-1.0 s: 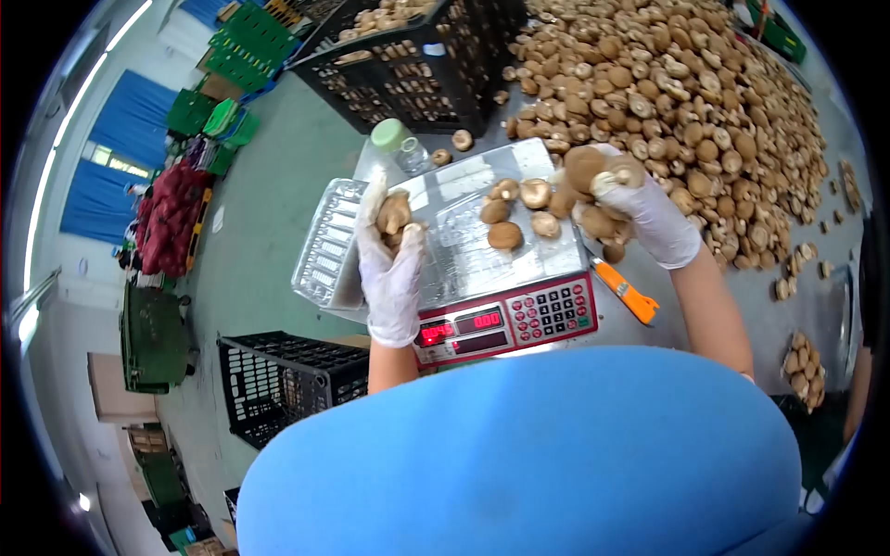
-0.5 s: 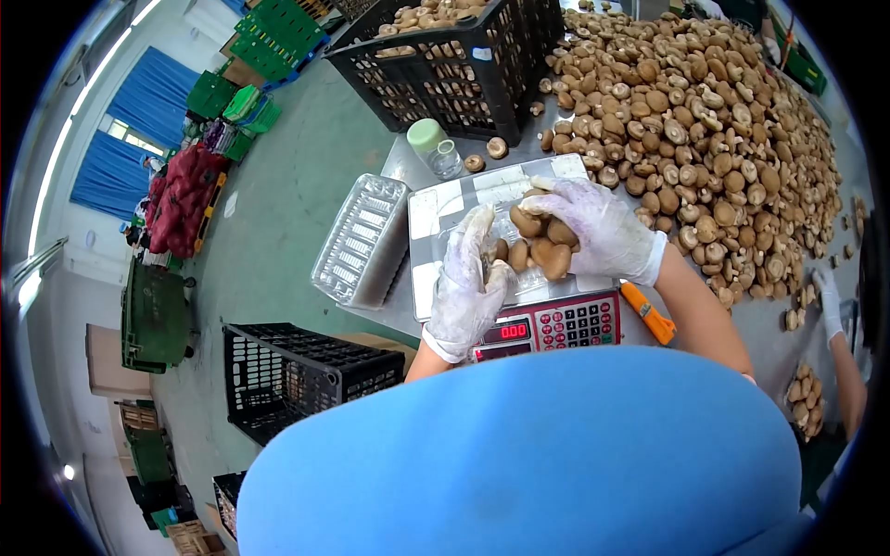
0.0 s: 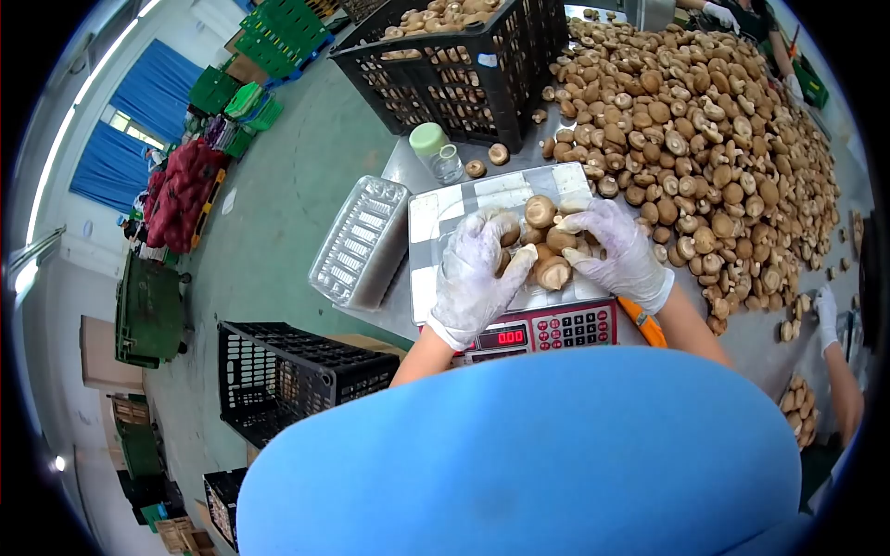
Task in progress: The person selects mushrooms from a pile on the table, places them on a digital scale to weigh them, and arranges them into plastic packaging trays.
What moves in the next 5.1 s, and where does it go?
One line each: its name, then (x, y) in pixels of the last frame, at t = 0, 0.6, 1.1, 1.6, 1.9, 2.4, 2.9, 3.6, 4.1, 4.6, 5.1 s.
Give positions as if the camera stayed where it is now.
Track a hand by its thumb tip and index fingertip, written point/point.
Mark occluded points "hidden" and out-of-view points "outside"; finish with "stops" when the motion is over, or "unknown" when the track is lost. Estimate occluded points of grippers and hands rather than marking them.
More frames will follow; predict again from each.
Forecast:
small handful of brown mushrooms: (503, 239) (503, 248) (525, 240) (529, 236) (522, 245) hidden hidden hidden hidden hidden hidden
large handful of brown mushrooms: (555, 242) (580, 239) (570, 235) stops
round brown mushroom: hidden hidden hidden (548, 244) (551, 239) (600, 272) (627, 279) (668, 316) (704, 322) (727, 383) hidden
mushroom with pale underside: hidden (610, 249) (610, 258) (611, 261) (613, 259) (628, 264) hidden hidden (705, 346) hidden hidden
left hand: (527, 257)/(516, 213) (538, 272)/(503, 227) (534, 224)/(527, 200) (526, 231)/(527, 208) (538, 248)/(534, 209) (592, 286)/(608, 240) (621, 303)/(648, 250) (587, 263)/(580, 204) (576, 247)/(566, 206) (567, 245)/(556, 203) (503, 250)/(489, 208)
right hand: (572, 256)/(565, 220) (578, 245)/(586, 212) (620, 219)/(608, 205) (607, 265)/(614, 243) (610, 268)/(621, 237) (609, 298)/(617, 258) (651, 317)/(648, 287) (668, 336)/(679, 298) (722, 322)/(701, 320) (733, 379)/(725, 381) (715, 448)/(715, 451)

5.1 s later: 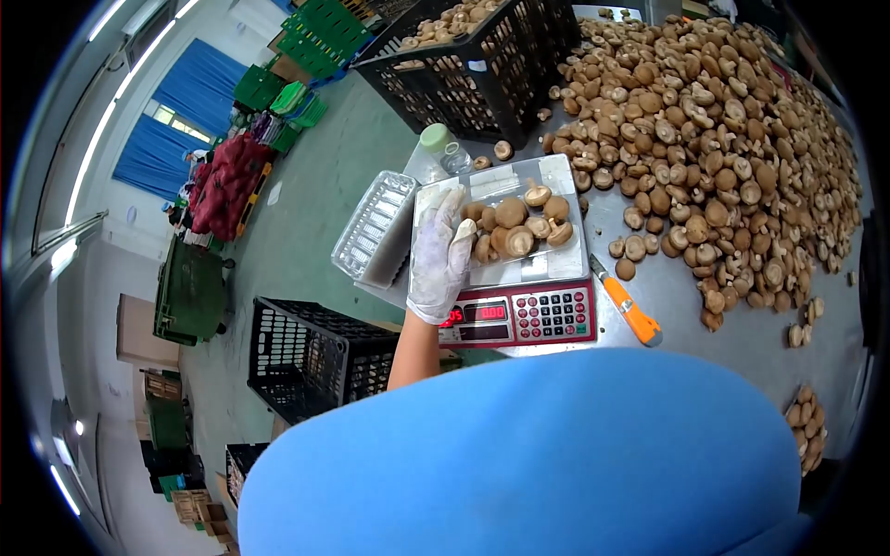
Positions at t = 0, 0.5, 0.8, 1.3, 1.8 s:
left hand: (470, 227)/(460, 192) (519, 253)/(497, 202) (522, 249)/(509, 198) (507, 203)/(522, 166) (533, 228)/(533, 189)
right hand: (709, 458)/(709, 462) (697, 362)/(700, 362) (697, 352)/(698, 355) (700, 345)/(698, 347) (737, 319)/(751, 307)

